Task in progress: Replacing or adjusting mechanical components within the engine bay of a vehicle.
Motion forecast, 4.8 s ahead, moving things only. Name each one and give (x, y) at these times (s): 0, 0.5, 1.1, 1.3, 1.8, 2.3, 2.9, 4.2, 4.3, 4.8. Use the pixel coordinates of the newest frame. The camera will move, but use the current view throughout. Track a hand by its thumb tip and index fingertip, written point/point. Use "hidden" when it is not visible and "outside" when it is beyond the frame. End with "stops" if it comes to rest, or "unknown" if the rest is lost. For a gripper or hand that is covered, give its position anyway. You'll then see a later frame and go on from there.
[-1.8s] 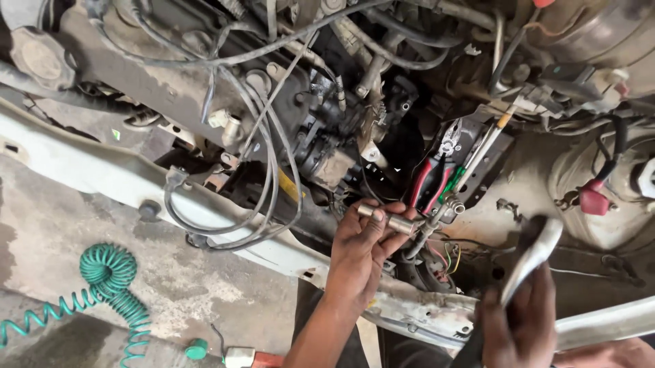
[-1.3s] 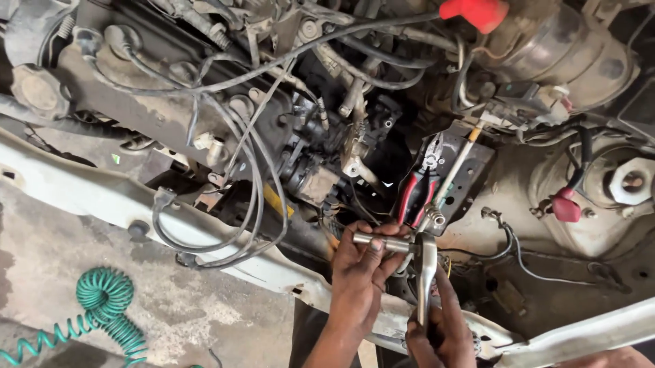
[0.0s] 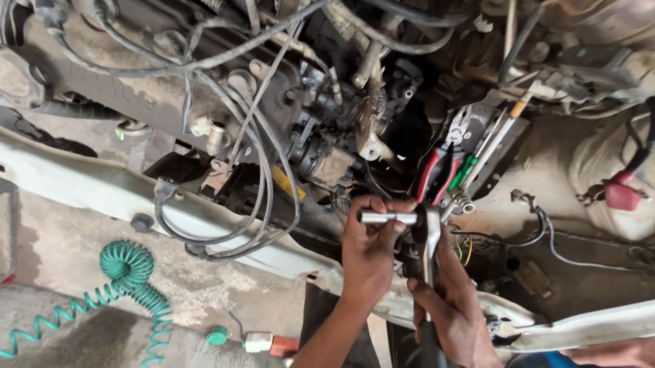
chrome deep socket: (388, 218) (391, 170) (392, 114) (386, 110) (384, 108) (388, 106) (390, 112) (404, 108) (401, 109) (411, 106)
ratchet wrench with black handle: (429, 286) (410, 254) (399, 188) (402, 177) (447, 125) (443, 131) (417, 154) (393, 180) (411, 183) (436, 171)
left hand: (401, 219)/(385, 209) (403, 176)/(398, 164) (403, 126)/(411, 119) (399, 120)/(406, 110) (396, 119)/(395, 106) (400, 118)/(395, 101) (399, 118)/(393, 100) (410, 117)/(397, 98) (405, 117)/(395, 103) (404, 109)/(405, 102)
right hand: (413, 283)/(443, 221) (403, 247)/(434, 191) (399, 177)/(411, 141) (394, 178)/(405, 142) (502, 115)/(447, 115) (437, 145)/(458, 145) (437, 160)/(440, 158) (377, 232)/(408, 193) (418, 215)/(426, 195) (460, 208)/(471, 219)

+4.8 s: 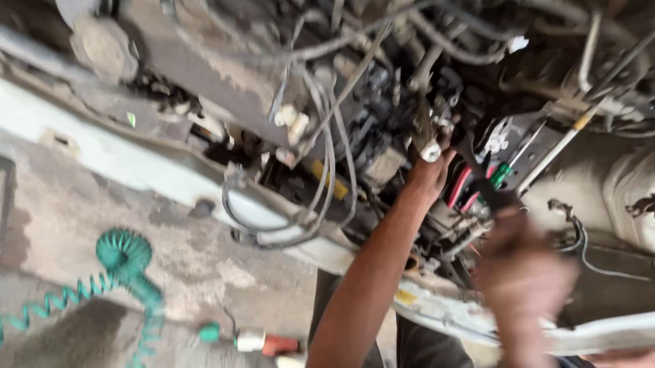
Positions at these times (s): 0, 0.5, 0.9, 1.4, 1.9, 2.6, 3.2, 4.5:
chrome deep socket: (442, 122) (434, 123) (443, 122) (430, 125) (423, 117) (449, 125) (437, 179) (435, 138)
ratchet wrench with black handle: (487, 187) (512, 179) (445, 202) (538, 149) (452, 189) (458, 218) (524, 262) (499, 140)
left hand: (436, 124)/(435, 117) (433, 124)/(433, 116) (446, 132)/(444, 115) (438, 134)/(434, 117) (434, 129)/(442, 113) (456, 140)/(460, 136) (441, 195)/(433, 189) (347, 224)/(365, 195)
right hand: (512, 223)/(520, 234) (550, 190)/(529, 201) (439, 241)/(458, 244) (581, 172)/(580, 182) (432, 217)/(434, 202) (448, 242)/(431, 230) (479, 296)/(486, 279) (437, 159)/(438, 152)

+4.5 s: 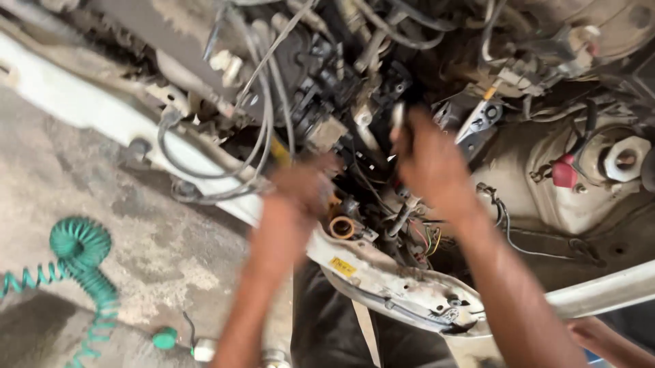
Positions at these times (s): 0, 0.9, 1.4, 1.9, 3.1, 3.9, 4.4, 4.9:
chrome deep socket: (398, 114) (378, 89) (383, 96) (383, 87) (384, 88) (381, 94) stops
left hand: (309, 185)/(327, 153) (138, 46)/(124, 54) (135, 49)/(122, 55) (138, 48)/(129, 60) (147, 51)/(134, 60) (147, 52)/(135, 60) (145, 53)/(135, 61) (143, 52)/(131, 71)
right hand: (399, 134)/(401, 129) (391, 108)/(392, 99) (387, 112)/(396, 100) (383, 106)/(391, 90) (383, 112)/(400, 97) stops

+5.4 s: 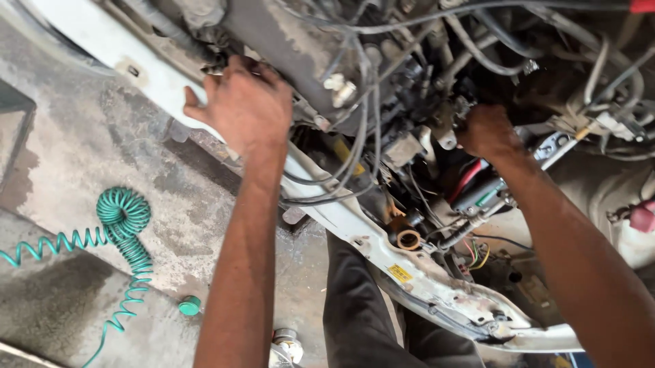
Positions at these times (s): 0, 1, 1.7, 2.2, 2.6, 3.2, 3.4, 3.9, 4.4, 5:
chrome deep socket: hidden hidden hidden hidden hidden (461, 123) (457, 120) (455, 127) (453, 133) (460, 134)
left hand: (256, 68)/(242, 69) (247, 72)/(238, 76) (254, 70)/(238, 70) (263, 57)/(251, 77) (248, 62)/(237, 72) (265, 57)/(254, 65) (268, 54)/(258, 63) (425, 203)/(430, 179) (448, 149)/(453, 143) (466, 137)/(469, 132)
right hand: (459, 135)/(472, 130) (465, 140)/(472, 131) (460, 135)/(475, 125) (451, 145)/(459, 140) (468, 145)/(471, 143) (475, 145)/(476, 144) (467, 144)/(474, 144) (454, 148)/(467, 142) (480, 150)/(474, 122) (494, 198)/(514, 190)

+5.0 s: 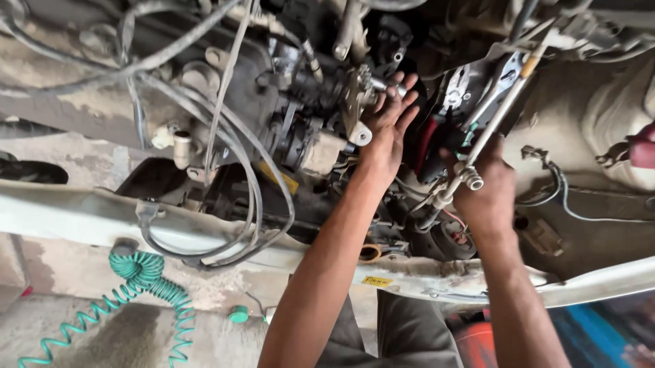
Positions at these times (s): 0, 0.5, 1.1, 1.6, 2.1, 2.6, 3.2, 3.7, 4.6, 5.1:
ratchet wrench with black handle: (473, 121) (541, 174) (427, 195) (423, 170) (465, 110) (432, 162) (471, 107) (395, 170) hidden hidden
left hand: (393, 92)/(401, 77) (393, 92)/(400, 75) (388, 91)/(402, 80) (383, 94)/(399, 88) (384, 96)/(394, 86) (389, 98)/(398, 90) (389, 100)/(384, 88) (376, 104)/(387, 85) (369, 113)/(381, 98) (322, 135)/(329, 117)
right hand: (453, 158)/(477, 139) (523, 193)/(516, 185) (415, 205)/(403, 200) (411, 180)/(397, 168) (486, 93)/(438, 116) (443, 178)/(415, 171) (515, 135)/(473, 157) (392, 223)/(378, 211) unknown

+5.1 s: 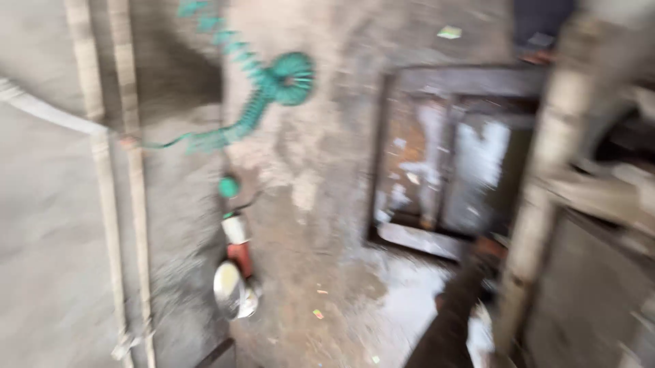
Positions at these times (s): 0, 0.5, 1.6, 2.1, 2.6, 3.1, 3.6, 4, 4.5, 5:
chrome deep socket: hidden hidden (569, 229) (574, 229) (559, 219) (558, 213) (567, 214) (566, 209) (562, 209) (554, 211)
ratchet wrench with black handle: hidden hidden (639, 316) outside (629, 295) (566, 264) (603, 284) outside (551, 263) (628, 295)
left hand: (473, 159)/(480, 155) (466, 166)/(469, 160) (562, 231)/(565, 235) (579, 229)/(585, 229) (561, 225)/(564, 217) (564, 225)/(572, 223) (569, 221)/(576, 216) (562, 222)/(571, 217) (565, 220)/(574, 223) (552, 220)/(558, 214)

